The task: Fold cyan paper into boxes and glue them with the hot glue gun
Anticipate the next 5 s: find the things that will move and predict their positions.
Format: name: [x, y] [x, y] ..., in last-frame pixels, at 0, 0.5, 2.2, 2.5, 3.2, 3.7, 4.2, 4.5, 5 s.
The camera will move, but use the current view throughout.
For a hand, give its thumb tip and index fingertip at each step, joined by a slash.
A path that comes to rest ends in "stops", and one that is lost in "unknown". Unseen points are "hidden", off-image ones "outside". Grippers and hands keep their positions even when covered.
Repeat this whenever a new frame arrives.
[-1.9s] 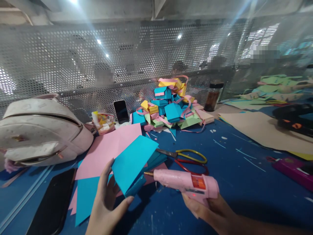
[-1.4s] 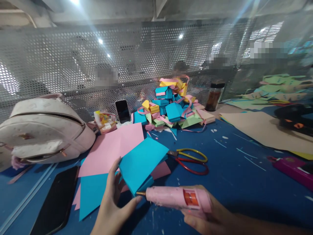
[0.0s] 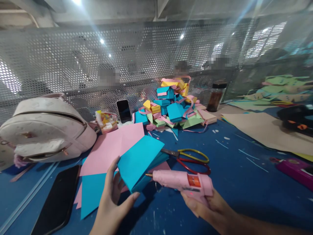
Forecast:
cyan folded paper box: [140, 164] [137, 162] [132, 166] [134, 167] [143, 183] [147, 181] [147, 182] [149, 189] [150, 188]
pink hot glue gun: [189, 183] [190, 178] hidden [235, 150] [241, 152] stops
left hand: [137, 184]/[119, 159] [135, 183]/[118, 159] [129, 188]/[113, 161] [130, 189]/[115, 160] [141, 202]/[124, 164] [140, 196]/[126, 163] [143, 199]/[126, 163] [149, 209]/[128, 165] [151, 210]/[129, 167]
right hand: [182, 200]/[176, 195] [181, 193]/[177, 193] unknown

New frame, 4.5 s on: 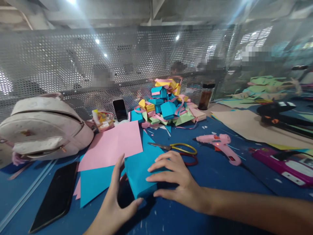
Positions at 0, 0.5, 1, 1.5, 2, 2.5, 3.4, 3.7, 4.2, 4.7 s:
right hand: [154, 193]/[148, 180] [154, 189]/[150, 184] [153, 190]/[150, 184] [153, 188]/[151, 183] [156, 196]/[146, 187] [156, 194]/[146, 189] [157, 191]/[145, 189] [158, 192]/[144, 190] stops

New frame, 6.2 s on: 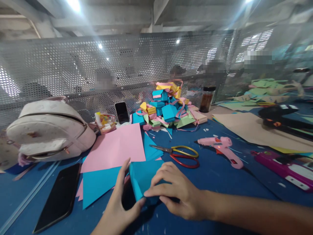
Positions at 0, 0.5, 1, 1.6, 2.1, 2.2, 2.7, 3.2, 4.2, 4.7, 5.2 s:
cyan folded paper box: [144, 180] [144, 178] [145, 178] [146, 180] [147, 180] [147, 179] [145, 176] [143, 171] [140, 166] stops
left hand: [142, 193]/[128, 162] [142, 191]/[129, 161] [141, 191]/[129, 161] [144, 196]/[129, 162] [144, 194]/[128, 161] [144, 193]/[129, 161] [141, 190]/[127, 160] [135, 179]/[122, 158] [129, 173]/[121, 157] stops
right hand: [160, 194]/[147, 194] [163, 186]/[155, 193] [159, 191]/[155, 190] [155, 195]/[156, 192] [156, 191]/[157, 192] [156, 190]/[157, 191] [156, 187]/[157, 187] [159, 181]/[160, 184] [160, 177]/[164, 182] [163, 172]/[162, 178] [159, 177]/[160, 181]

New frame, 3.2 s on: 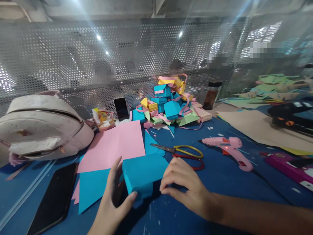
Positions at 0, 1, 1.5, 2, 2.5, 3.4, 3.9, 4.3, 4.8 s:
left hand: [135, 185]/[121, 159] [129, 177]/[120, 158] [129, 178]/[119, 158] [130, 178]/[121, 159] [132, 181]/[122, 159] [135, 184]/[124, 160] [138, 187]/[126, 160] [138, 188]/[126, 160] [139, 191]/[127, 162]
right hand: [162, 188]/[163, 191] [164, 183]/[168, 189] [167, 178]/[166, 185] [162, 183]/[163, 187] [162, 188]/[166, 190] [162, 188]/[162, 191] [164, 195]/[164, 197] [162, 198]/[167, 196] [160, 187]/[154, 180]

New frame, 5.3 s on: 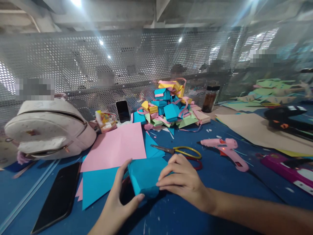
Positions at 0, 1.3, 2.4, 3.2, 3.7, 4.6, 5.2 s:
left hand: [141, 190]/[131, 161] [145, 196]/[131, 162] [141, 190]/[128, 160] [142, 190]/[129, 161] [139, 186]/[126, 160] [143, 193]/[131, 162] [145, 195]/[133, 162]
right hand: [161, 185]/[157, 186] [158, 191]/[162, 193] [158, 187]/[157, 184] [160, 180]/[163, 181] [166, 178]/[178, 189] [160, 191]/[153, 186] [157, 194]/[156, 190]

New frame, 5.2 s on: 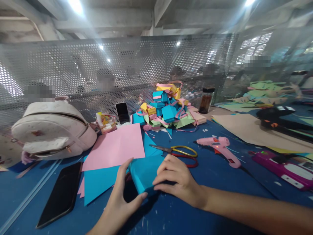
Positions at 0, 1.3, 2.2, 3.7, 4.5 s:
cyan folded paper box: [146, 175] [145, 170] [145, 170] [151, 175] [149, 202]
left hand: [144, 189]/[132, 160] [141, 186]/[128, 158] [140, 185]/[128, 158] [120, 188]/[145, 177] [132, 166]/[142, 171]
right hand: [154, 186]/[153, 183] [153, 182]/[155, 185] [161, 181]/[159, 188] [160, 172]/[152, 165] [164, 183]/[158, 177]

